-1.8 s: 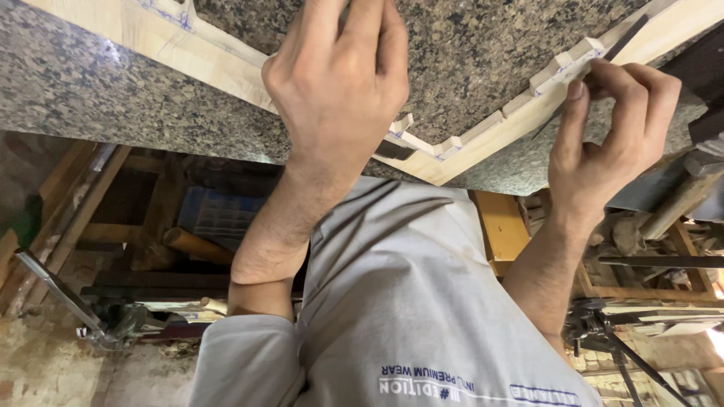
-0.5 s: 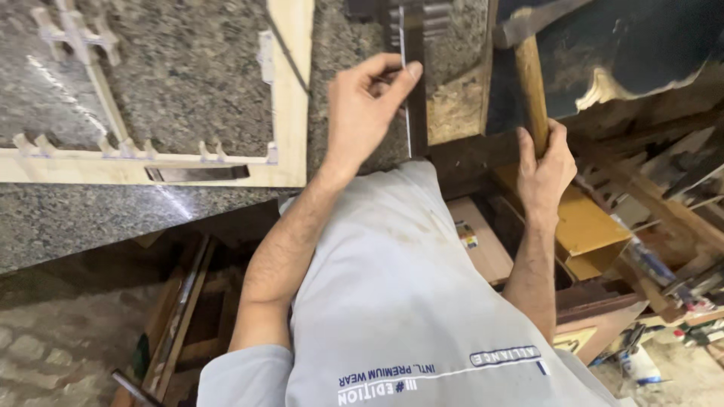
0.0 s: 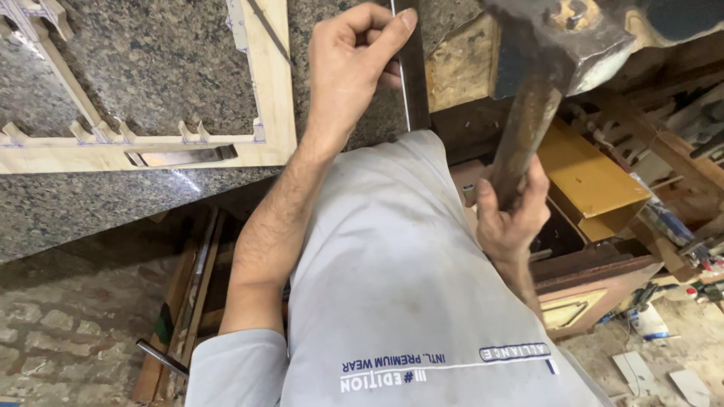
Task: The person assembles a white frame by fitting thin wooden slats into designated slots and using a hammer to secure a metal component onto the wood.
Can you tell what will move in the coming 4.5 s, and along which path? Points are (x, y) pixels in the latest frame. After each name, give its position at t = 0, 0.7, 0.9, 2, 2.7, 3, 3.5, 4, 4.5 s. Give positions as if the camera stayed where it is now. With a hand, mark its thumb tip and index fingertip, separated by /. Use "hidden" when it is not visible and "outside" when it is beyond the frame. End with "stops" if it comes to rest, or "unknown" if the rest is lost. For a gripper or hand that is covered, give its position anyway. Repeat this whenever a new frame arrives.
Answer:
wooden-handled hammer: (541, 96) (509, 110) (485, 86) (468, 84) (509, 61) (478, 26) (349, 81) stops
long flat metal strip: (413, 68) (402, 62) (406, 63) (406, 70) (371, 77) (250, 98) hidden hidden hidden
left hand: (405, 19)/(405, 39) (392, 5)/(400, 23) (395, 4)/(399, 28) (400, 9)/(402, 30) (363, 27)/(365, 37) (250, 83)/(204, 29) (20, 89)/(14, 99) (17, 74)/(22, 90) (27, 76)/(23, 81)
right hand: (485, 176)/(529, 145) (437, 180)/(488, 165) (430, 177)/(463, 162) (419, 177)/(449, 163) (479, 125)/(512, 107) (484, 92)/(508, 60) (232, 129)/(213, 106) (212, 118)/(190, 93) (213, 50)/(183, 24)

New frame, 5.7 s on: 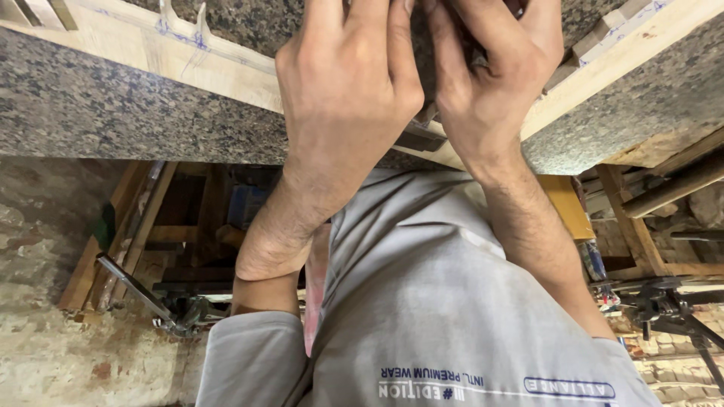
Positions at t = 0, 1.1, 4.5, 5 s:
steel lever of blue bench shear: hidden hidden (696, 233) (714, 218)
right hand: (440, 3)/outside outside (686, 265)/(684, 267) (689, 275)/(696, 269)

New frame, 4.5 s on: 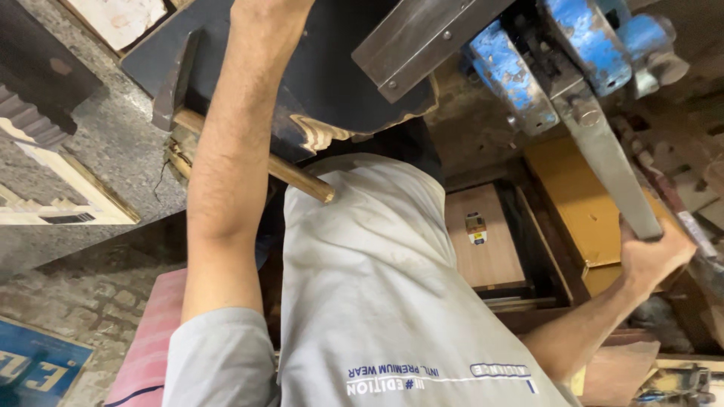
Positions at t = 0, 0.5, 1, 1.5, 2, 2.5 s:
steel lever of blue bench shear: (609, 164) (608, 136) (600, 134) (499, 149) stops
right hand: (623, 214)/(630, 217) (628, 227)/(638, 215) (585, 198)/(620, 181) (7, 237)/outside outside outside

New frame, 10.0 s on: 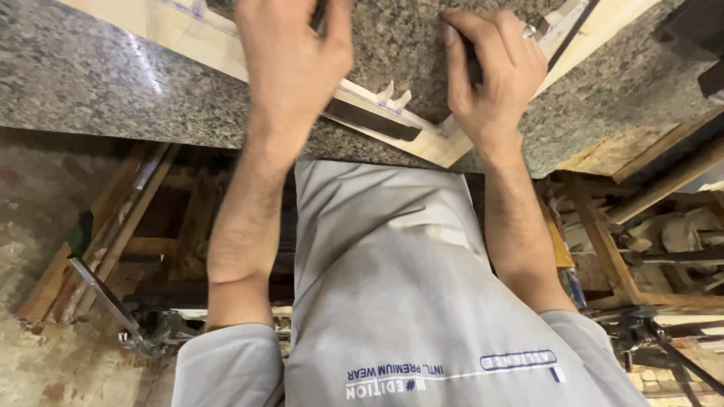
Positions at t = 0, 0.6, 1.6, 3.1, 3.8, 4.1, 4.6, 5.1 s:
wooden-handled hammer: (673, 183) (673, 183) (673, 183) (673, 183) (706, 182) (715, 225) (696, 213) (703, 236)
long flat metal strip: hidden hidden hidden (701, 194) (659, 165) (657, 148) (668, 141) (663, 142)
right hand: (451, 32)/(453, 24) (453, 27)/(451, 12) (460, 29)/(459, 15) outside (678, 224)/(723, 216) (641, 268)/(722, 274) (609, 254)/(697, 272) (606, 262)/(702, 288)

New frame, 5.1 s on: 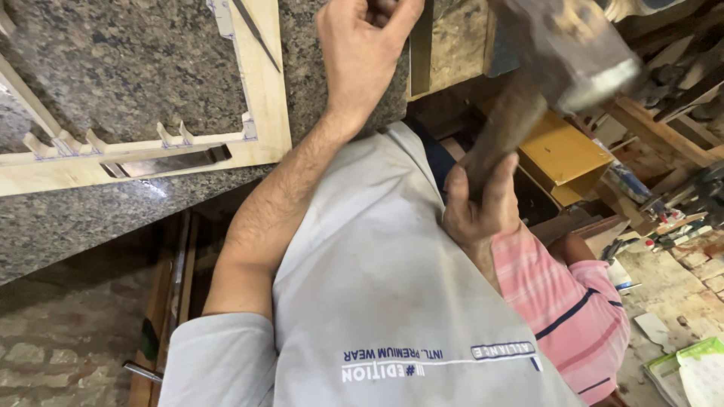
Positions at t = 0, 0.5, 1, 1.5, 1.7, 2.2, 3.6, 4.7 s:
wooden-handled hammer: (528, 99) (543, 116) (495, 89) (498, 76) (531, 114) (525, 28) (252, 97) (252, 97)
long flat metal strip: (421, 47) (425, 52) (419, 56) (438, 48) (425, 55) (383, 78) hidden hidden
left hand: outside/(400, 17) outside/(396, 23) outside/(395, 21) outside/(402, 17) outside/(404, 12) (374, 95)/(362, 75) unknown
right hand: (463, 168)/(521, 151) (466, 169)/(526, 166) (445, 176)/(500, 159) (445, 171)/(503, 158) (468, 165)/(518, 156) (508, 90)/(545, 65) (84, 63)/(57, 59) (95, 53)/(69, 48)

